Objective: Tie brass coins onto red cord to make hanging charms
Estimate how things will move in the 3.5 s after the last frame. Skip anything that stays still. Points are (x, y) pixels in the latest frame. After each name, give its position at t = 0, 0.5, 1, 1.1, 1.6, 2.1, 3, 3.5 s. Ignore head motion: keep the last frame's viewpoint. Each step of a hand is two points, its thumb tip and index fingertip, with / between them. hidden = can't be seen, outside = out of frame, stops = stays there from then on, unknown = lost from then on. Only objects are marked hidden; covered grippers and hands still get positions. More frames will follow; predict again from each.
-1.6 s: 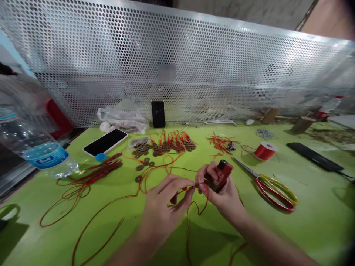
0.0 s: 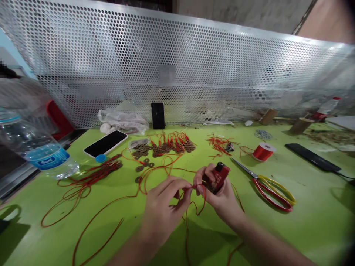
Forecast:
red lighter: (220, 177) (226, 171) (223, 168) (221, 169) (219, 172) (221, 171) (234, 166) (224, 172)
knotted red cord: (197, 212) (202, 208) (201, 204) (200, 205) (199, 206) (201, 207) (218, 202) (213, 203)
left hand: (188, 190)/(192, 192) (124, 148)/(122, 143) (120, 149)/(113, 144) (122, 150)/(115, 144) (120, 150)/(110, 149) (121, 151)/(110, 151) (203, 187)/(201, 178) (199, 185)/(197, 188)
right hand: (195, 187)/(211, 184) (204, 177)/(217, 178) (201, 176)/(213, 176) (200, 177)/(212, 177) (198, 182)/(209, 180) (200, 181)/(210, 179) (214, 171)/(225, 173) (205, 180)/(218, 180)

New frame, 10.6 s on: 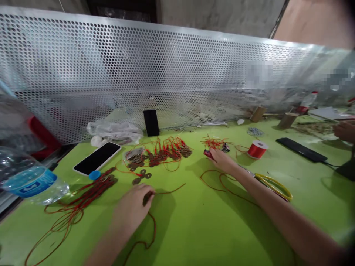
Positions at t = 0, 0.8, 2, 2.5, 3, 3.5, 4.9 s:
red lighter: (209, 154) (197, 167) (198, 176) stops
knotted red cord: (153, 220) (179, 181) (172, 175) (175, 176) stops
left hand: (152, 194)/(156, 193) (173, 187)/(176, 186) (169, 178)/(172, 178) (172, 179)/(174, 180) (172, 179)/(174, 180) (171, 179)/(173, 179) (173, 181)/(175, 181)
right hand: (210, 157)/(209, 156) (187, 174)/(188, 172) (192, 165)/(195, 178) (192, 171)/(197, 181) stops

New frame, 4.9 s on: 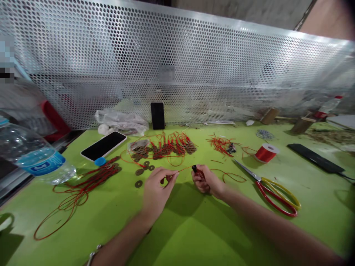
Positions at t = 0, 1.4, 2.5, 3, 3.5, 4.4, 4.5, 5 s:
red lighter: (199, 174) (198, 174) (198, 173) (220, 156) (201, 164) (198, 168) stops
left hand: (176, 175)/(178, 176) (177, 174)/(178, 175) (175, 173)/(176, 173) (168, 173)/(170, 174) (171, 176)/(173, 177) (175, 174)/(176, 178) stops
right hand: (193, 168)/(199, 178) (193, 168)/(199, 178) (193, 166)/(198, 179) (209, 157)/(219, 164) (199, 167)/(199, 167) (194, 172)/(196, 172) stops

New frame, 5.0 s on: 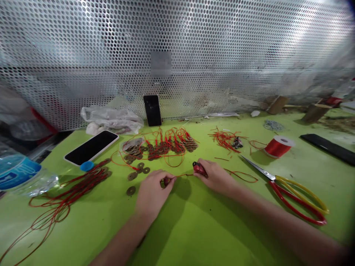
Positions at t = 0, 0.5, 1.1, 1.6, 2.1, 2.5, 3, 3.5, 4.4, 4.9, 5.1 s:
left hand: (173, 178)/(174, 182) (172, 179)/(173, 183) (172, 180)/(174, 176) (178, 182)/(182, 179) (178, 183)/(182, 178) (177, 184)/(183, 178) (178, 186)/(186, 178) (178, 185)/(185, 175) (179, 186)/(186, 179) (178, 186)/(184, 175) (177, 184)/(184, 174)

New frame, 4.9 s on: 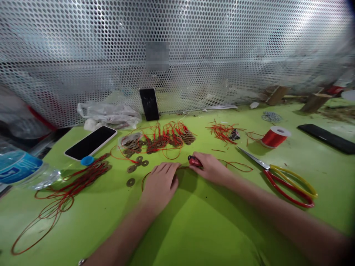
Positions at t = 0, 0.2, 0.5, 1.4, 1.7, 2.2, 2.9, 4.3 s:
red lighter: (195, 162) (194, 161) (194, 165) (195, 168) (195, 168) (195, 171) (194, 171) (205, 155)
left hand: (175, 177)/(181, 167) (174, 175)/(181, 165) (177, 172)/(178, 168) (177, 173)/(178, 170) (178, 174)/(179, 169) (177, 173)/(178, 174) (177, 173)/(179, 171) (183, 169)/(186, 169)
right hand: (191, 166)/(194, 165) (191, 166)/(193, 165) (193, 169)/(190, 167) (194, 171)/(188, 169) (196, 171)/(189, 168) (196, 172)/(189, 171) (195, 173)/(188, 169) (193, 168)/(196, 165)

